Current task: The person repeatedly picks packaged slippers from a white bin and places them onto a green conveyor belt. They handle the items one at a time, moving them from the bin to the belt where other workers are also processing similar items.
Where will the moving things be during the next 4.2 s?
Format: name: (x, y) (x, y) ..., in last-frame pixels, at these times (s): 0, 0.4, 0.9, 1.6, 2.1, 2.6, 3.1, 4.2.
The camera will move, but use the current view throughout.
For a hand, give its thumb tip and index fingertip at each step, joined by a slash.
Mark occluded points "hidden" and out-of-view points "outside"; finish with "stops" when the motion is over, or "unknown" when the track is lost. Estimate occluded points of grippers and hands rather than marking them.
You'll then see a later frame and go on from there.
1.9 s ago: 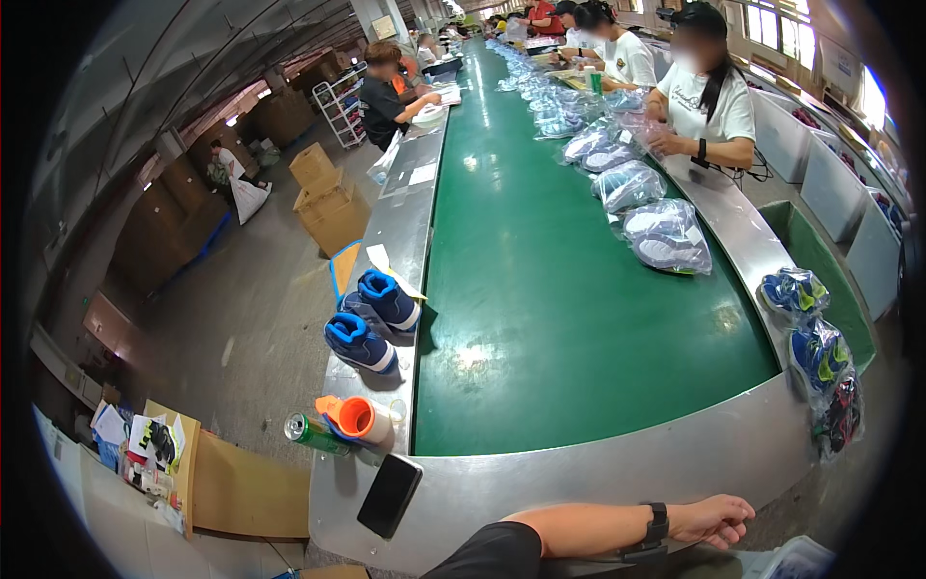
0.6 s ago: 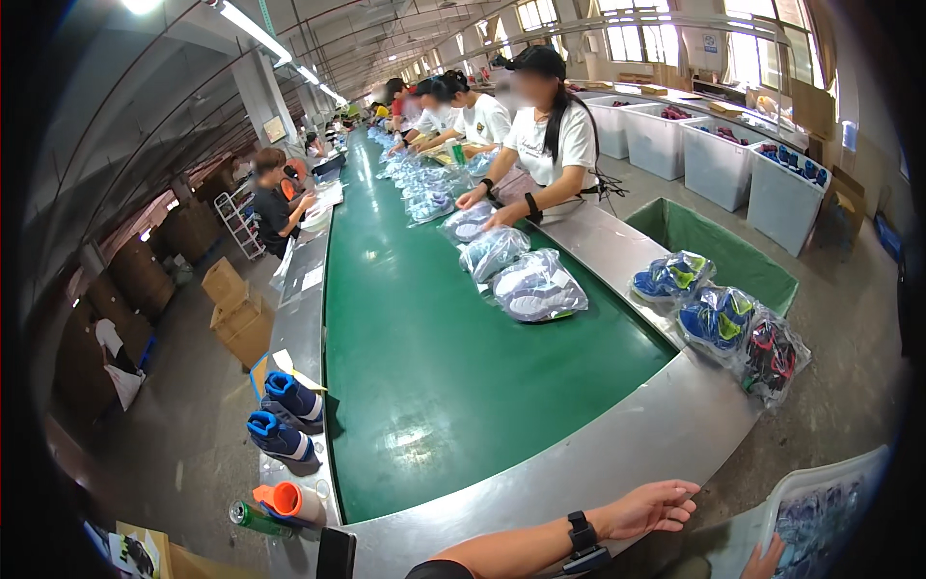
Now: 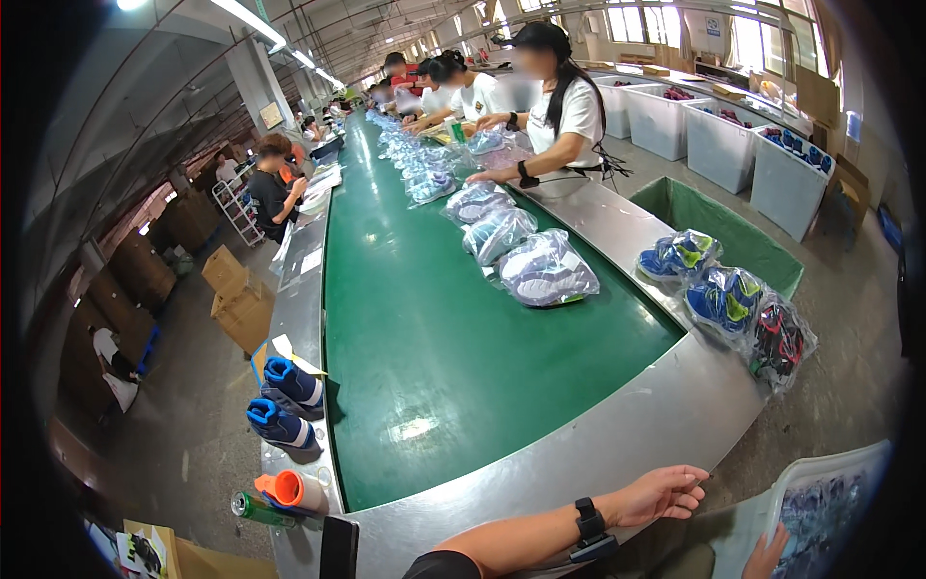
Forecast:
bagged pair of light blue and purple shoes: (547, 269) (547, 269) (547, 269) (547, 269) (569, 338) (592, 399) (591, 417) (719, 420)
left hand: (691, 475)/(706, 476) (689, 477)/(704, 476) (685, 477)/(703, 478) (589, 390)/(579, 373) (571, 377)/(554, 366) (529, 420)/(542, 411) (575, 394)/(571, 372) (613, 470)/(614, 457)
right hand: (759, 546)/(781, 529) (758, 548)/(781, 529) (763, 542)/(777, 527) (754, 538)/(769, 526) (754, 536)/(770, 524) (751, 537)/(771, 524) (755, 537)/(774, 522) (700, 478)/(706, 458)

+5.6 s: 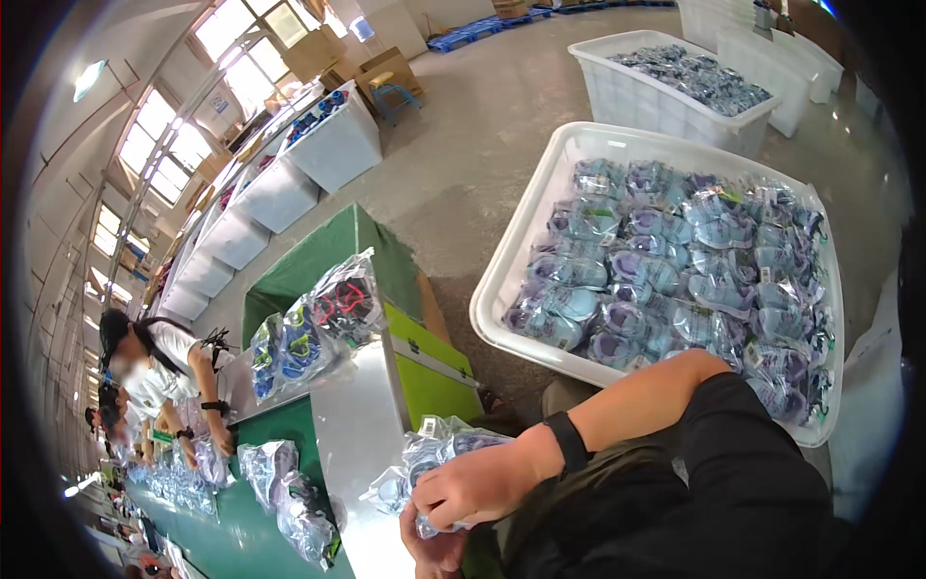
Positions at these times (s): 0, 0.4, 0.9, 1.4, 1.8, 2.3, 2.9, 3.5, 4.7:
bagged pair of light blue and purple shoes: (431, 463) (539, 410) (705, 167) hidden hidden hidden hidden hidden hidden
bagged pair of light blue and purple shoes: (307, 521) (307, 521) (307, 521) (307, 521) (330, 513) (336, 515) (387, 566) (409, 478) (635, 292)
bagged pair of light blue and purple shoes: (269, 469) (269, 469) (269, 469) (269, 469) (269, 469) (269, 469) (269, 469) (269, 469) (305, 461)
left hand: (396, 499)/(426, 476) (479, 460)/(506, 440) (434, 471)/(439, 452) (313, 526)/(301, 517) (299, 523)/(305, 524) (342, 555)/(299, 557) outside/(340, 578) (382, 520)/(384, 503) (290, 478)/(272, 478)
right hand: (459, 522)/(442, 520) (525, 457)/(479, 422) (734, 187)/(718, 146) (697, 245)/(691, 211) (645, 302)/(625, 268) (504, 415)/(471, 394) (476, 515)/(440, 510) (446, 518)/(408, 512) (644, 368)/(629, 350)

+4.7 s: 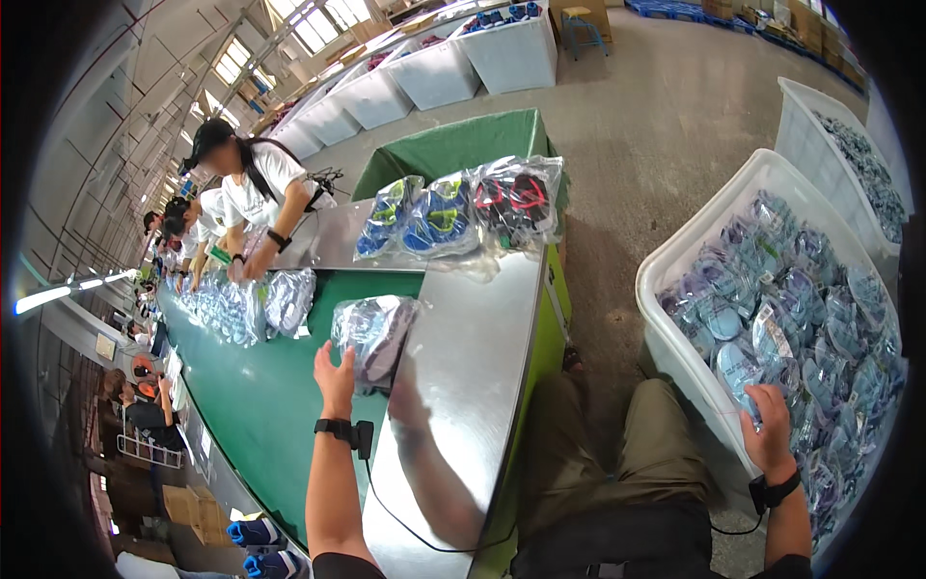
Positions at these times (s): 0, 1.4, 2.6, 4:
bagged pair of light blue and purple shoes: (373, 337) (574, 419) (745, 376) hidden
left hand: (349, 349)/(327, 341) (497, 440)/(468, 413) (444, 423)/(446, 406) (366, 336)/(337, 328)
right hand: (750, 415)/(752, 391) (541, 464)/(528, 438) (765, 362)/(766, 337) (712, 361)/(713, 347)

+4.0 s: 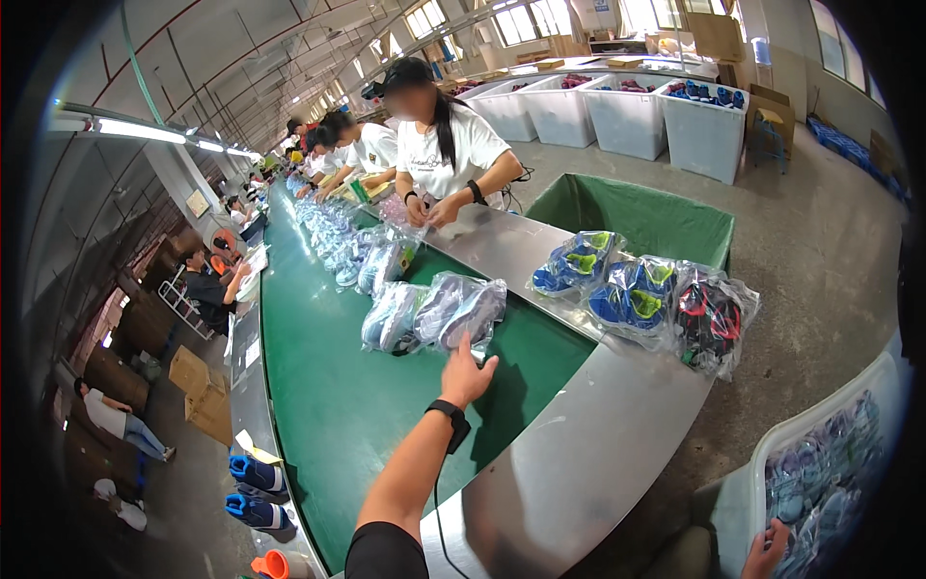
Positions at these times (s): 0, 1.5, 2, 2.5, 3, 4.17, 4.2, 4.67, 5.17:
bagged pair of light blue and purple shoes: (463, 311) (509, 378) (638, 560) outside outside (738, 573) (742, 573) hidden hidden
left hand: (492, 362)/(464, 338) (466, 362)/(484, 361) (520, 523)/(567, 507) outside/(602, 548) outside/(602, 555) (664, 566)/(676, 539) (668, 566)/(681, 538) (697, 578)/(713, 548) (527, 503)/(535, 479)
right hand: (764, 533)/(772, 521) (757, 535)/(766, 524) outside/(660, 550) outside/(686, 545) outside/(674, 571) outside/(718, 567) outside/(715, 570) (819, 542)/(850, 499) unknown

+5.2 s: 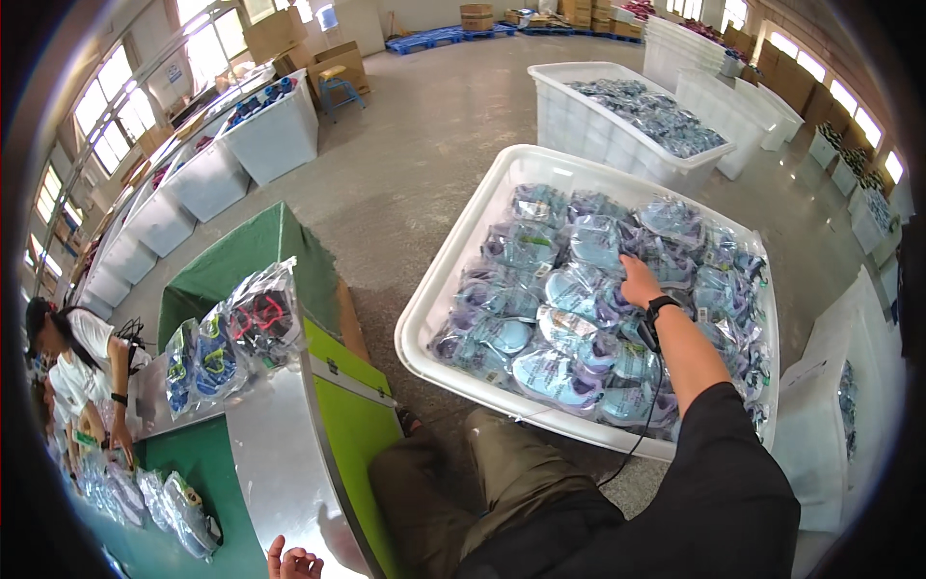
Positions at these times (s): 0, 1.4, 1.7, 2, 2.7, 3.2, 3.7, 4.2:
bagged pair of light blue and purple shoes: (190, 514) (207, 505) (271, 526) (268, 520) (336, 525) (346, 522) (370, 477) (441, 348)
left hand: (287, 554)/(280, 534) (236, 535)/(212, 534) (257, 559)/(234, 540) (258, 543)/(231, 533) (328, 551)/(286, 523) (329, 552)/(297, 527) (327, 526)/(331, 496) (353, 536)/(337, 510)
right hand: (629, 280)/(623, 254) (550, 416)/(530, 391) (519, 449)/(491, 430) (494, 469)/(461, 449) (390, 520)/(370, 498) (383, 497)/(371, 490) (379, 549)/(355, 535) (493, 338)/(471, 326)

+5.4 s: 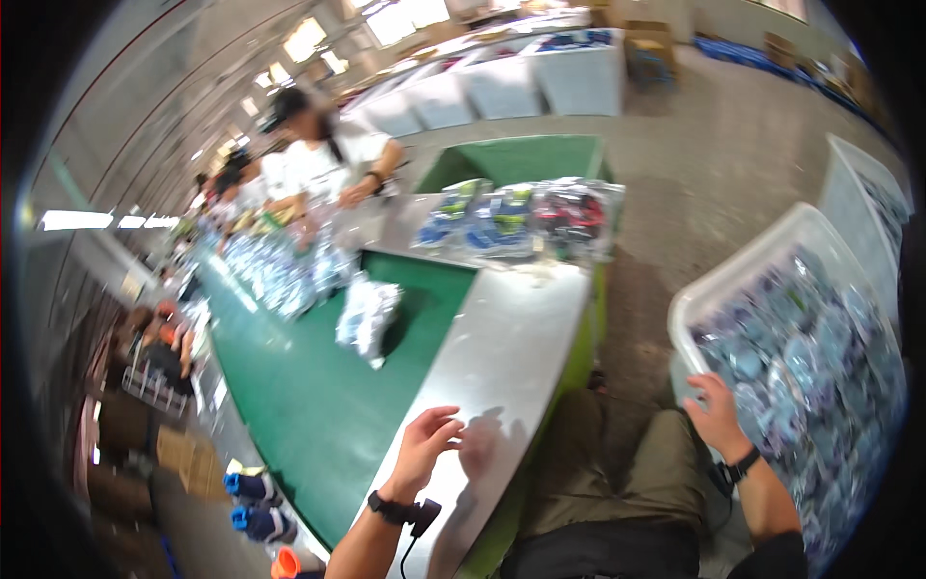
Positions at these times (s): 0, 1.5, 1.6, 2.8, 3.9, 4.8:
bagged pair of light blue and purple shoes: (368, 316) (396, 346) (398, 354) (602, 398) (726, 320) (727, 322)
left hand: (455, 424)/(456, 410) (407, 388)/(379, 373) (409, 397)/(381, 380) (535, 429)/(543, 402) (602, 459)/(604, 439) (618, 469)/(622, 447)
right hand: (688, 403)/(690, 382) (698, 394)/(700, 393) (698, 394)/(699, 392) (576, 457)/(563, 428) (715, 355)/(723, 327) (716, 363)/(718, 342)

